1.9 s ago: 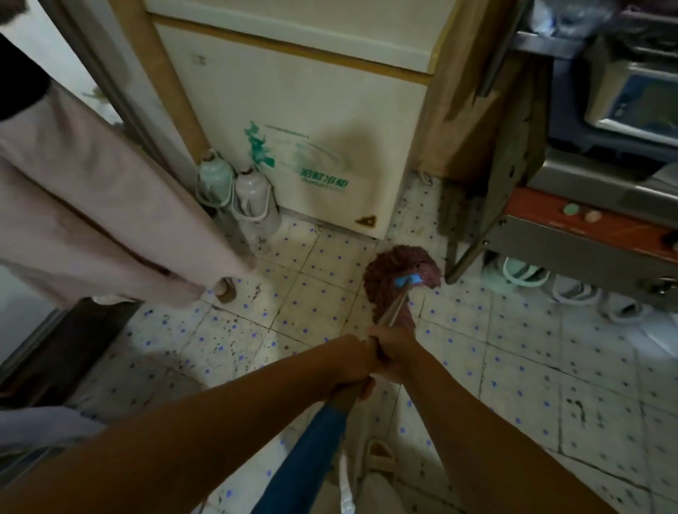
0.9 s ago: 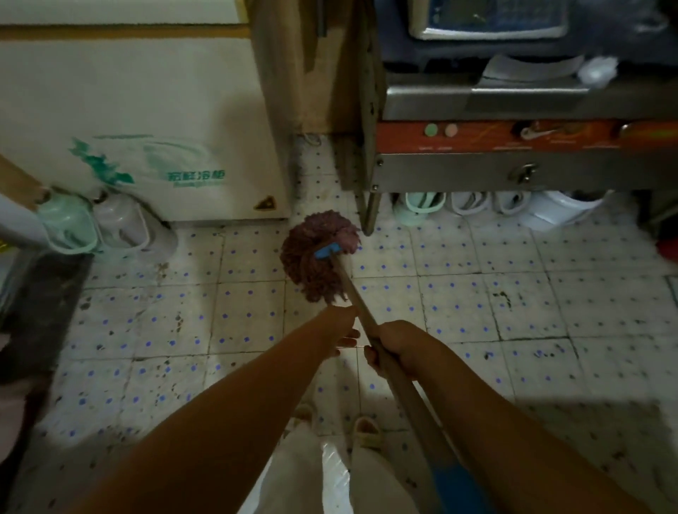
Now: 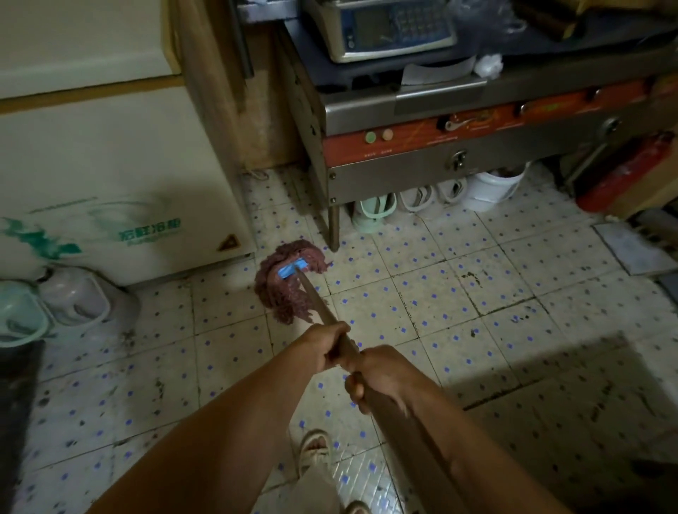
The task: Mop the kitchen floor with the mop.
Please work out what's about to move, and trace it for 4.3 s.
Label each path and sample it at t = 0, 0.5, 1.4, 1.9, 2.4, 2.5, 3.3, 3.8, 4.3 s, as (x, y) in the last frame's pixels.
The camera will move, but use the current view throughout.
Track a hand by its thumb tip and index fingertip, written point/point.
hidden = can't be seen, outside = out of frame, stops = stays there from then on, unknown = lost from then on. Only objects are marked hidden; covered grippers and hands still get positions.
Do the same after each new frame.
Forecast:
mop with maroon strings and blue grip: (326, 316) (333, 340) (272, 189) (281, 187) (312, 249) (317, 256) (301, 182) (295, 204) (289, 292)
left hand: (350, 330)/(352, 337) (350, 352)/(351, 358) (284, 202)/(286, 210) (292, 200)/(292, 206) (325, 268)/(328, 277) (330, 275)/(333, 285) (311, 195)/(312, 199) (306, 221)/(307, 228) (307, 310)/(310, 321)
right hand: (344, 367)/(341, 376) (342, 381)/(339, 390) (266, 208)/(266, 209) (280, 206)/(277, 211) (317, 280)/(313, 281) (322, 286)/(318, 289) (300, 198)/(296, 200) (293, 226)/(289, 228) (294, 330)/(288, 335)

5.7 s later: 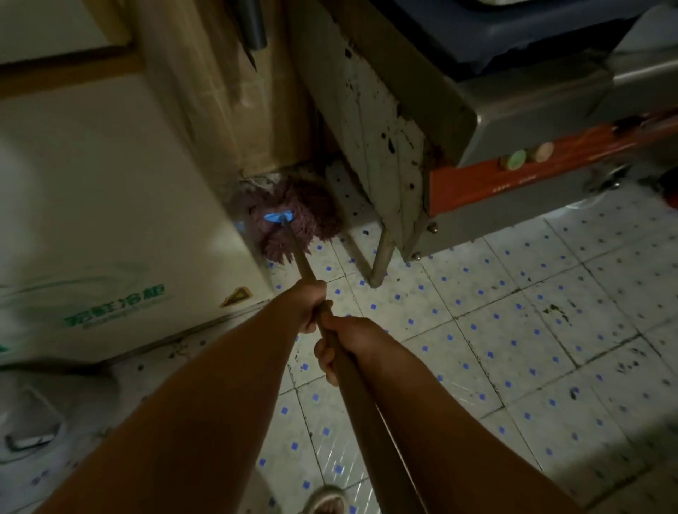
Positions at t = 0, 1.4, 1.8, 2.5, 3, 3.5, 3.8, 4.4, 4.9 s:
mop with maroon strings and blue grip: (307, 273) outside outside outside outside hidden hidden hidden hidden
left hand: (323, 284)/(328, 297) outside outside outside outside unknown

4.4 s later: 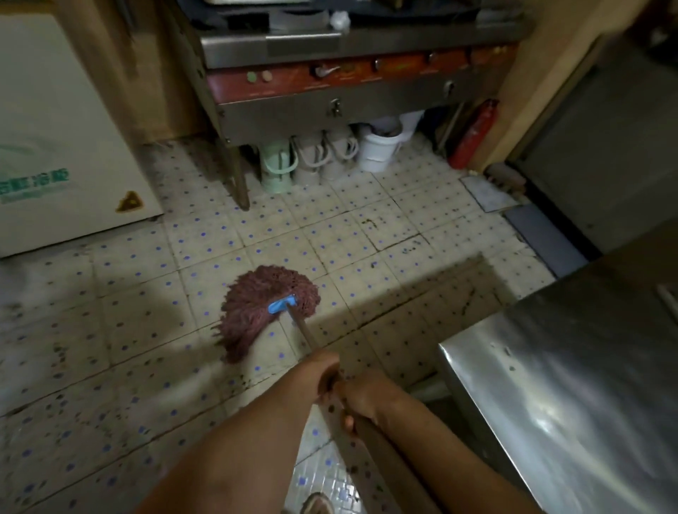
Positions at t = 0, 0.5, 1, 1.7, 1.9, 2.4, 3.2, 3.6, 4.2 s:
mop with maroon strings and blue grip: (314, 344) (340, 336) (339, 316) (349, 200) (344, 175) (338, 124) (361, 108) (386, 81) outside
left hand: (339, 365)/(342, 371) (359, 347)/(366, 362) (346, 316)/(347, 326) (345, 204)/(344, 205) (343, 182)/(342, 180) (344, 152)/(343, 151) (374, 113)/(376, 104) (400, 78)/(395, 86) outside
right hand: (341, 389)/(337, 401) (362, 377)/(356, 387) (350, 315)/(347, 326) (349, 139)/(338, 166) (366, 128)/(359, 140) (341, 67)/(345, 69) (384, 51)/(384, 61) (410, 25)/(407, 36) outside

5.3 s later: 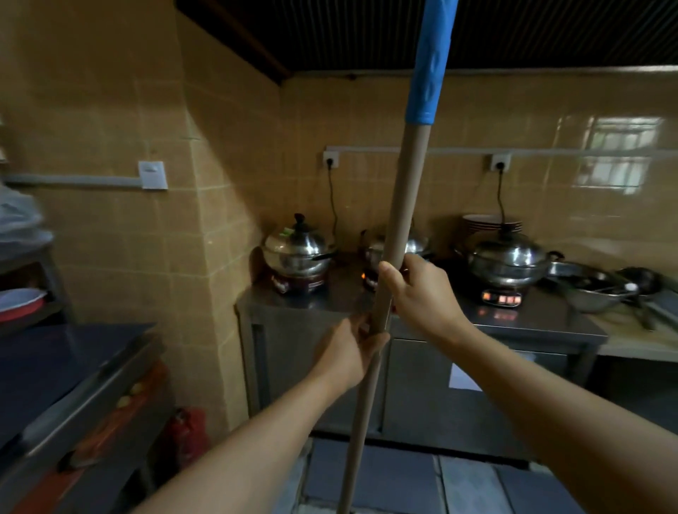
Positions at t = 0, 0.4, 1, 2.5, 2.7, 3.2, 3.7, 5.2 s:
mop with maroon strings and blue grip: (374, 360) (450, 311) (548, 285) outside outside outside outside outside
left hand: (391, 331)/(376, 324) (465, 291)/(461, 289) (573, 275)/(565, 275) outside outside outside outside outside
right hand: (380, 257)/(384, 272) (460, 231)/(463, 247) (571, 227)/(570, 238) outside outside outside outside outside

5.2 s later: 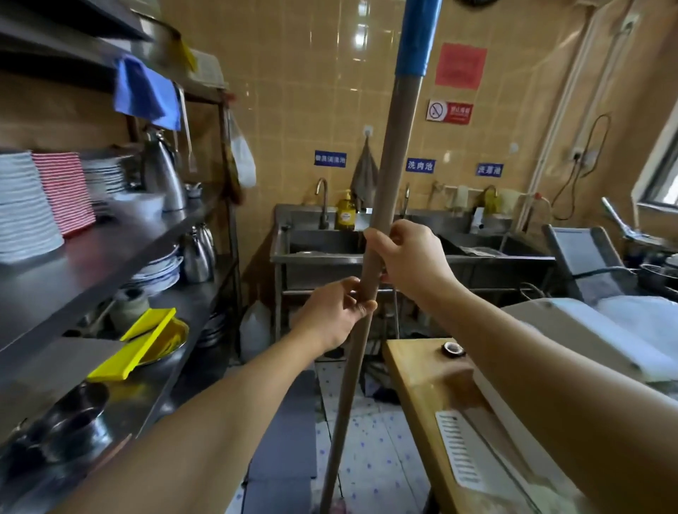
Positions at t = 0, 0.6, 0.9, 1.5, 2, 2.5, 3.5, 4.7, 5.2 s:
mop with maroon strings and blue grip: (361, 326) (379, 247) (385, 236) (411, 225) (454, 218) (481, 212) (505, 217) (479, 251) (476, 251)
left hand: (377, 301)/(375, 297) (388, 235)/(386, 235) (399, 223)/(395, 223) (424, 219)/(426, 219) (467, 210)/(467, 212) (493, 206)/(491, 206) (514, 213)/(513, 213) (480, 253)/(480, 253) (477, 251)/(477, 250)
right hand: (367, 226)/(372, 240) (383, 189)/(386, 200) (391, 184)/(393, 194) (422, 184)/(423, 186) (467, 179)/(468, 184) (492, 176)/(494, 179) (514, 188)/(515, 191) (475, 232)/(477, 234) (472, 232)/(475, 235)

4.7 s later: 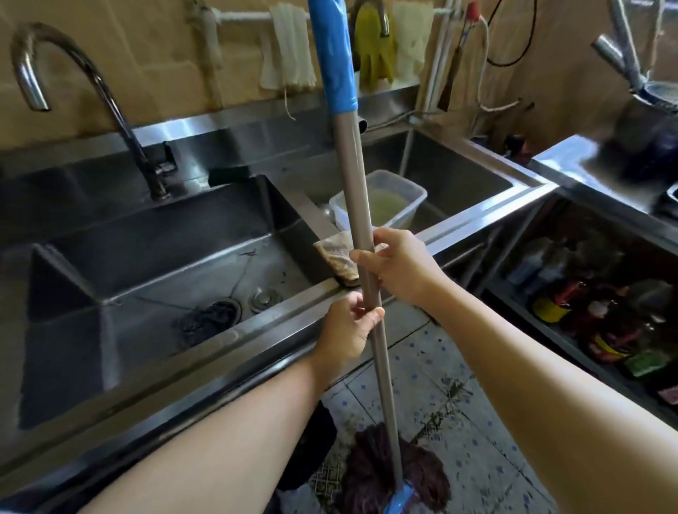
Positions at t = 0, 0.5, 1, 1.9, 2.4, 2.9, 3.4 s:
mop with maroon strings and blue grip: (376, 323) (367, 308) (365, 295) (359, 295) (352, 302) (343, 296) (333, 280)
left hand: (381, 307)/(378, 307) (370, 290)/(368, 294) (367, 280)/(369, 281) (364, 281)/(363, 273) (355, 281)/(350, 275) (352, 272)/(354, 271) (338, 259)/(340, 257)
right hand: (349, 250)/(356, 246) (338, 235)/(350, 235) (339, 228)/(350, 227) (335, 232)/(347, 228) (329, 239)/(343, 235) (314, 215)/(329, 226) (306, 189)/(318, 207)

